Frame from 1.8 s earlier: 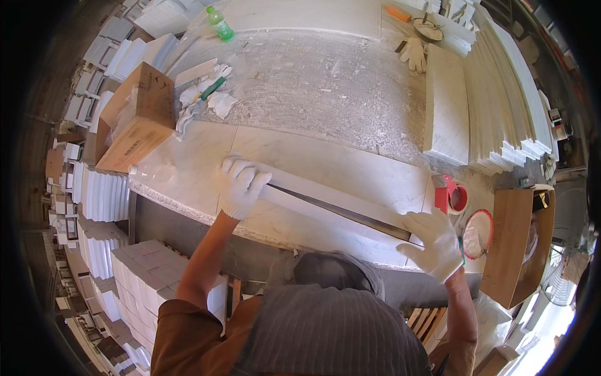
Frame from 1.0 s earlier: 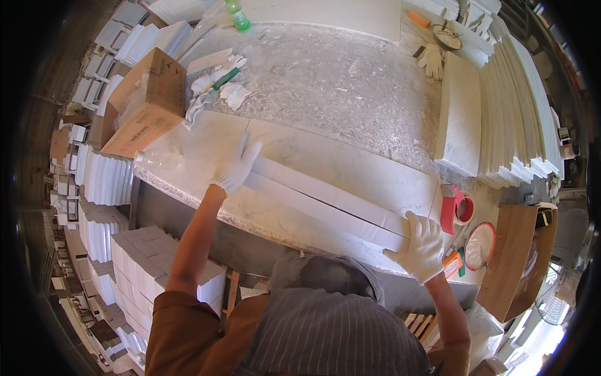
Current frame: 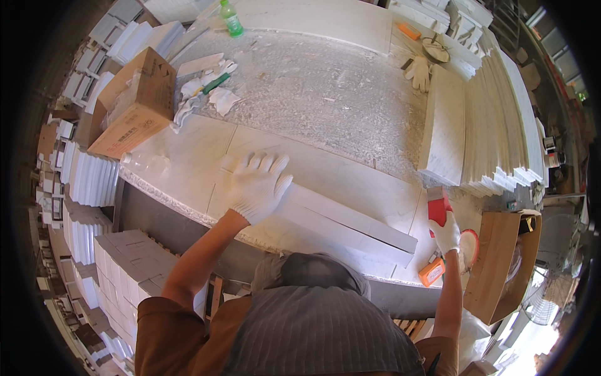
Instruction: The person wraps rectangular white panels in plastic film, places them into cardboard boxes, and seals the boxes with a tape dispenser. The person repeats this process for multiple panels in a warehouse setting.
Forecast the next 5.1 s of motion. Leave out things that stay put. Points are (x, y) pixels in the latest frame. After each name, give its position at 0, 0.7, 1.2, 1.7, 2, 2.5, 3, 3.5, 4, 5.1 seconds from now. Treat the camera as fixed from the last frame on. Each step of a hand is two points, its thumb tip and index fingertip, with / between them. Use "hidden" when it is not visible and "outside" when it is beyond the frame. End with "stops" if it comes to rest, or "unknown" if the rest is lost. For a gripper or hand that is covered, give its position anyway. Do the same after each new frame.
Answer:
long white cardboard box: (315, 216) (281, 212) (269, 198) (269, 198) (269, 198) (277, 199) (267, 199) (325, 211) (321, 216) (342, 227)
red tape dispenser: (439, 212) (344, 232) (344, 237) (334, 229) (309, 218) (307, 216) (309, 215) (347, 232) (445, 271) (429, 227)
left hand: (286, 176)/(283, 159) (279, 176)/(277, 162) (313, 204)/(324, 209) (281, 188)/(283, 196) (196, 153)/(199, 158) (230, 177)/(228, 167) (228, 198)/(221, 147) (248, 199)/(258, 156) (385, 259)/(403, 231) (262, 158)/(251, 141)
right hand: (432, 222)/(444, 214) (347, 260)/(353, 236) (351, 268)/(345, 232) (345, 260)/(342, 228) (320, 246)/(323, 220) (314, 237)/(316, 214) (314, 233)/(317, 212) (358, 251)/(349, 222) (452, 286)/(453, 274) (413, 243)/(414, 228)

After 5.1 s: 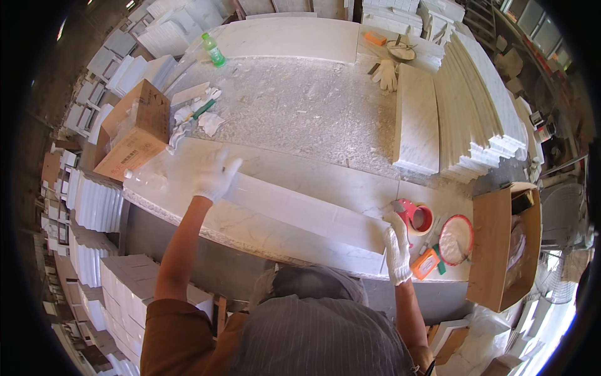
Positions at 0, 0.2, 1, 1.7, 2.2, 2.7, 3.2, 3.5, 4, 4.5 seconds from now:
long white cardboard box: (302, 211) (284, 207) (273, 225) (259, 234) (221, 254) (173, 269) (135, 283) (117, 268) (99, 240) (88, 203)
left hand: (239, 164)/(231, 152) (217, 158)/(223, 164) (207, 197)/(224, 198) (227, 200)/(239, 207) (197, 248)/(210, 253) (162, 290)/(174, 287) (146, 319)/(155, 316) (130, 309)/(137, 304) (100, 274)/(108, 270) (84, 223)/(90, 224)
right hand: (389, 230)/(391, 217) (385, 222)/(379, 213) (383, 254)/(367, 244) unknown

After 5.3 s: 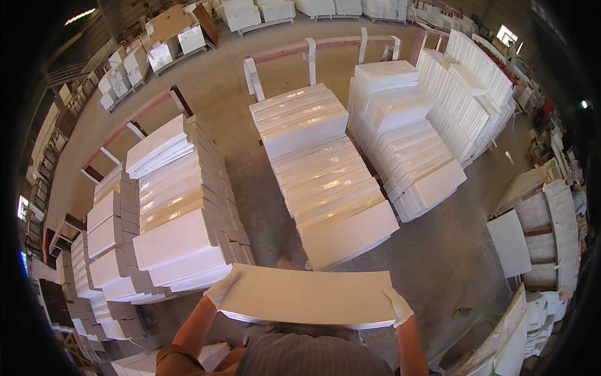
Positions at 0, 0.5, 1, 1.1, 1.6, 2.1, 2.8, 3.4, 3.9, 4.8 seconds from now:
long white cardboard box: (308, 296) (309, 247) (320, 201) (320, 198) (314, 195) (311, 185) (309, 176) (315, 153) (315, 153) hidden
left hand: (237, 270)/(246, 273) (244, 188)/(255, 202) (259, 167)/(270, 176) (261, 166)/(272, 173) (269, 175)/(275, 179) (272, 172)/(274, 174) (267, 167)/(272, 167) (275, 198)/(273, 197) (324, 249)/(315, 251) (341, 373)/(338, 371)
right hand: (386, 288)/(378, 286) (372, 208)/(366, 214) (357, 140)/(353, 148) (355, 134)/(353, 142) (354, 135)/(358, 146) (332, 135)/(333, 145) (347, 154)/(349, 164) (324, 277)/(331, 275) (319, 365)/(316, 360) (260, 369)/(261, 365)

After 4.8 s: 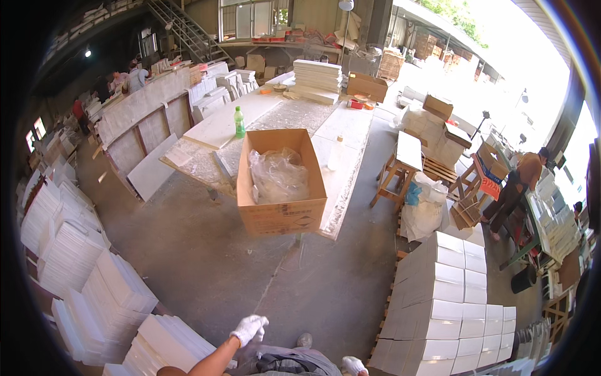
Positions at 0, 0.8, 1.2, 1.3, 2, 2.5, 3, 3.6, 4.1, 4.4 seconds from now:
clear plastic film sheet: hidden (278, 175) (289, 128) (305, 115) (400, 160) (390, 129) (364, 115) (341, 104) (345, 109) (343, 102)
left hand: (263, 320)/(265, 322) (275, 167)/(270, 173) (277, 94)/(278, 95) (292, 80)/(293, 80) (409, 151)/(409, 153) (390, 121)/(391, 124) (348, 123)/(347, 125) (332, 103)/(332, 105) (317, 102)/(313, 107) (315, 100)/(313, 104)
right hand: (344, 351)/(341, 352) (389, 293)/(386, 295) (391, 279)/(390, 282) (399, 266)/(398, 268) (408, 161)/(399, 163) (397, 124)/(394, 126) (363, 98)/(357, 101) (334, 94)/(331, 96) (331, 102)/(329, 104) (333, 97)/(329, 99)

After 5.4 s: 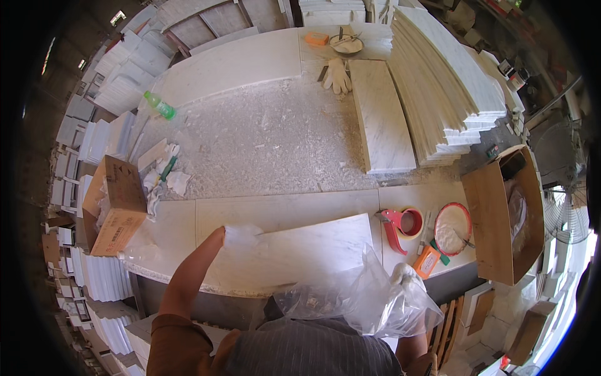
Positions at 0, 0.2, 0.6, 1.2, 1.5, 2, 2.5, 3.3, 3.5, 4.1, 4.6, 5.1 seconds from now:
clear plastic film sheet: (366, 299) (342, 300) (300, 286) (290, 267) (286, 257) (301, 259) (306, 257) (301, 270) (284, 261) (290, 275) (247, 268) (280, 277)
white marble panel: (305, 252) (299, 247) (298, 241) stops
left hand: (261, 247)/(261, 243) (269, 232)/(262, 228) (264, 283)/(280, 228) (273, 250)/(271, 251) (243, 220)/(246, 215) (299, 261)/(284, 242) (308, 262)/(304, 248) (294, 270)/(294, 244) (312, 258)/(304, 225) (288, 249)/(284, 249) (217, 195)/(213, 196) (301, 196)/(300, 198)
right hand: (406, 282)/(392, 280) (385, 281)/(375, 280) (357, 261)/(346, 253) (312, 280)/(309, 271) (332, 270)/(328, 273) (354, 273)/(371, 262) (338, 269)/(339, 267) (351, 258)/(341, 272) (336, 260)/(334, 270) (331, 273)/(333, 269) (310, 285)/(308, 279) (312, 303)/(312, 300)

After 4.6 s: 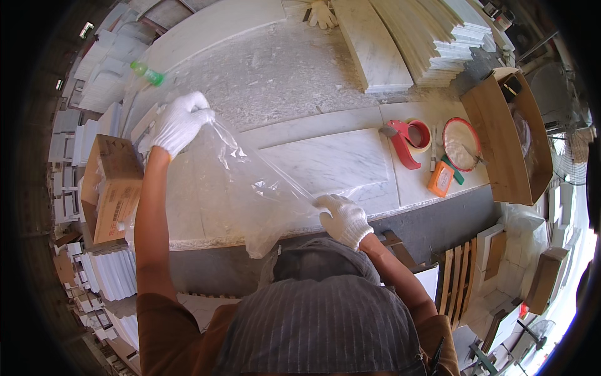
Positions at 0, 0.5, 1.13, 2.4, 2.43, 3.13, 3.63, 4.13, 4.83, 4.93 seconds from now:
red tape dispenser: (406, 140) (406, 140) (406, 140) (406, 140) (406, 140) (406, 140) (409, 138) (324, 93) stops
clear plastic film sheet: (254, 193) (291, 206) (335, 199) (299, 196) (299, 196) (304, 188) (315, 184) (304, 187) stops
left hand: (217, 114)/(213, 117) (305, 119)/(303, 123) (360, 188)/(369, 167) (261, 243)/(262, 244) (258, 245)/(260, 246) (323, 190)/(320, 173) (333, 185)/(334, 166) stops
right hand: (326, 209)/(322, 203) (330, 228)/(329, 226) (388, 241)/(384, 246) (363, 175)/(367, 157) (361, 177)/(365, 159) (354, 178)/(356, 159) (410, 155)/(419, 141) (329, 107)/(333, 94) (378, 142)/(385, 126) (379, 148)/(391, 131)

